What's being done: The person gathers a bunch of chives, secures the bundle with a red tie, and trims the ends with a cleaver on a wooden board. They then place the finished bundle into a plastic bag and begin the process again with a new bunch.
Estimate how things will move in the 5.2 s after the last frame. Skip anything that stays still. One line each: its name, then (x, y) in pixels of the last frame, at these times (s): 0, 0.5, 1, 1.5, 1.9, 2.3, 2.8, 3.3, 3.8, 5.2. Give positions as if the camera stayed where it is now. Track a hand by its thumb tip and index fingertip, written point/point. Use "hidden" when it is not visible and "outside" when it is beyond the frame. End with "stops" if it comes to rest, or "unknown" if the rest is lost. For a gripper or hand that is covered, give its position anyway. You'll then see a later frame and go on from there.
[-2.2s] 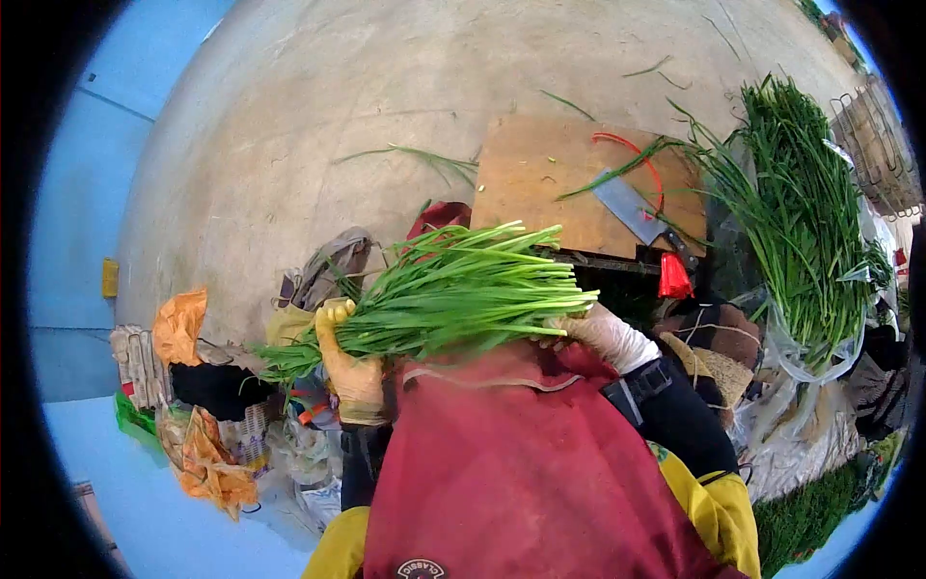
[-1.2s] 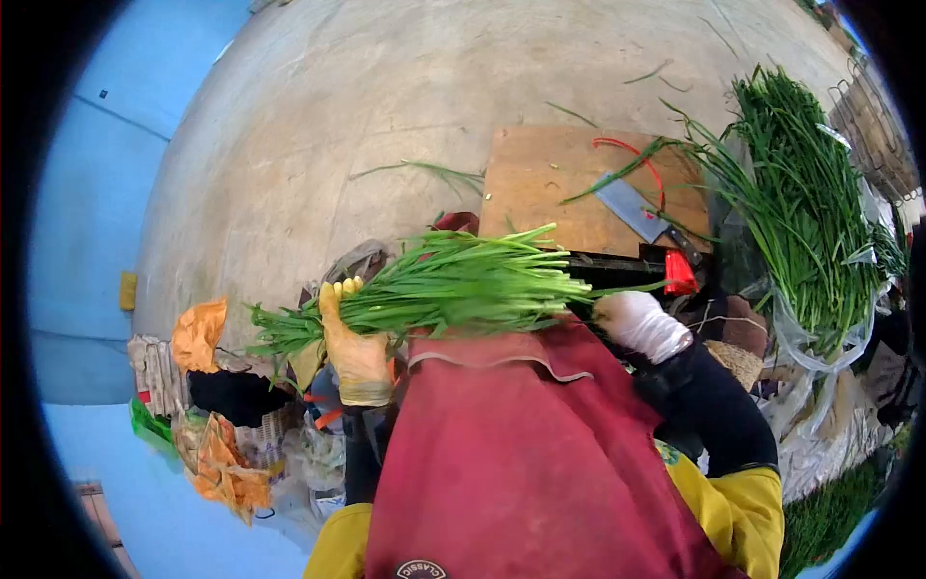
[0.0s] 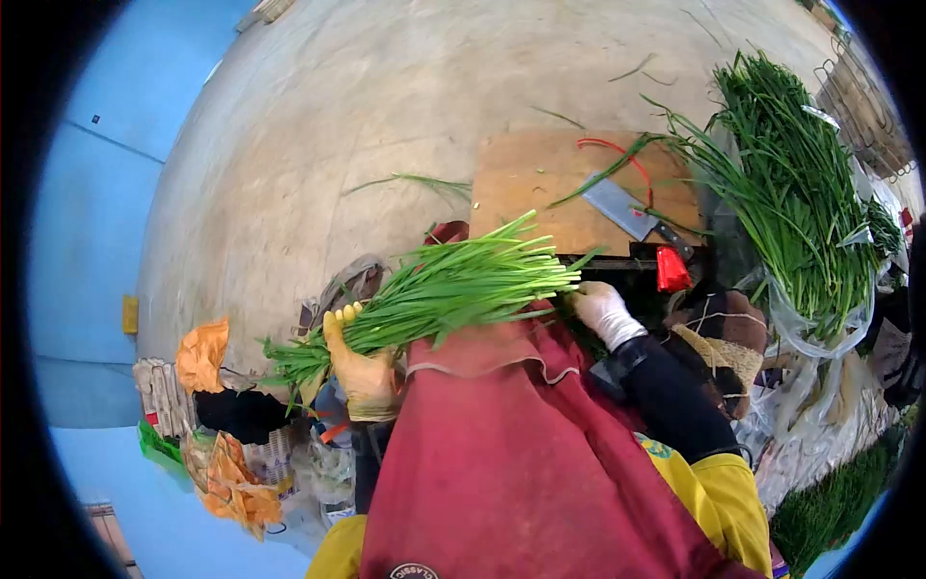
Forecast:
left hand: (363, 327)/(338, 309) (376, 331)/(347, 311) (374, 326)/(354, 310) (375, 330)/(345, 307) (378, 332)/(344, 309) (341, 324)/(340, 310) (333, 324)/(336, 309) (349, 328)/(340, 311) (350, 330)/(345, 313) (328, 330)/(330, 318)
right hand: (569, 295)/(573, 296) (547, 294)/(537, 294) (549, 288)/(541, 289) (593, 294)/(592, 254) (570, 299)/(570, 293) (617, 269)/(623, 277) (542, 314)/(535, 299) (534, 309)/(542, 304) (575, 326)/(581, 310) (581, 333)/(567, 327)

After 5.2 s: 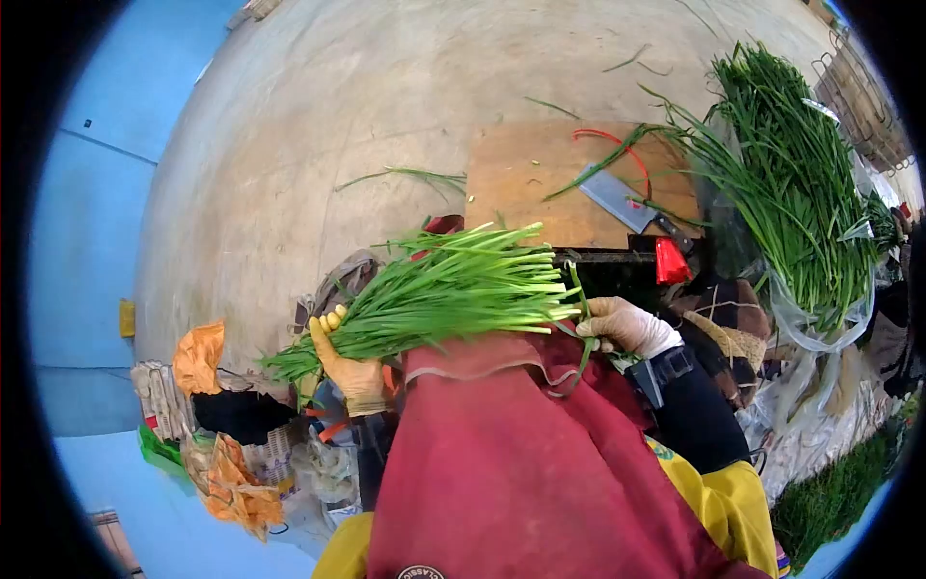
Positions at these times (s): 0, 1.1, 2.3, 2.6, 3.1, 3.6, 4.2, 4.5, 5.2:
bunch of green chives: (427, 301) (404, 314) (405, 313) (410, 312) (413, 311) (416, 312) (421, 310) (420, 308) (427, 304)
left hand: (323, 331)/(324, 318) (283, 340)/(298, 354) (279, 342)/(295, 346) (290, 336)/(304, 343) (290, 336)/(305, 342) (295, 331)/(308, 338) (296, 328)/(312, 337) (303, 337)/(309, 327) (303, 325)/(313, 324)
right hand: (581, 329)/(566, 322) (528, 285)/(524, 289) (617, 309)/(618, 309) (541, 287)/(532, 271) (511, 287)/(510, 265) (534, 290)/(524, 286) (541, 281)/(534, 289) (611, 288)/(613, 288) (528, 292)/(518, 281)

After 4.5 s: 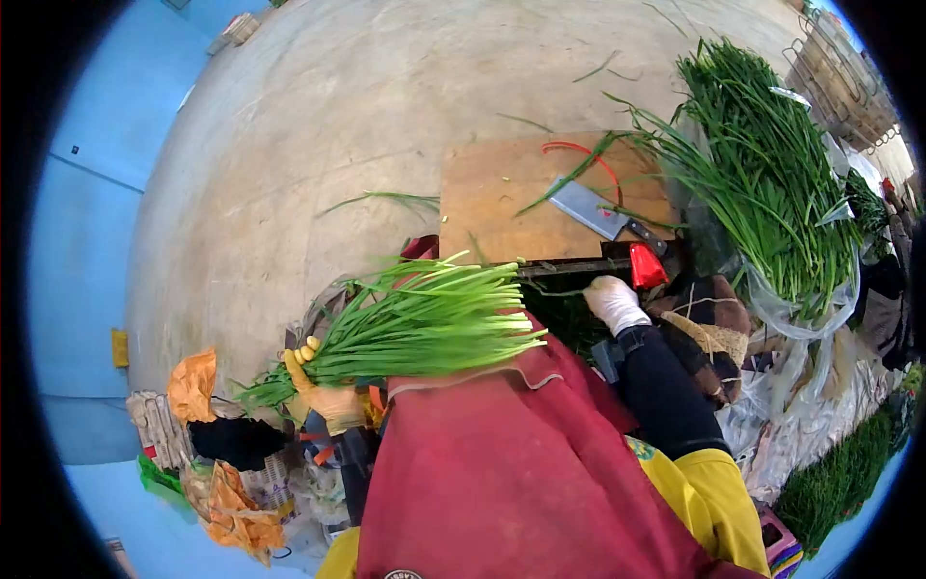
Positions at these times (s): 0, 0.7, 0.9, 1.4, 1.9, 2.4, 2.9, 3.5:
bunch of green chives: (399, 329) (404, 325) (401, 319) (344, 261) (447, 398) (441, 395) (456, 369) (483, 343)
left hand: (289, 362)/(294, 352) (288, 350)/(297, 349) (283, 332)/(295, 340) (212, 265)/(229, 272) (377, 496)/(411, 485) (328, 464)/(358, 484) (466, 370)/(462, 302) (494, 324)/(501, 294)
right hand: (588, 296)/(590, 296) (500, 307)/(490, 297) (514, 307)/(511, 296) (541, 301)/(531, 315) (549, 282)/(501, 293) (507, 271)/(488, 283) (529, 244)/(491, 234) (567, 243)/(540, 212)

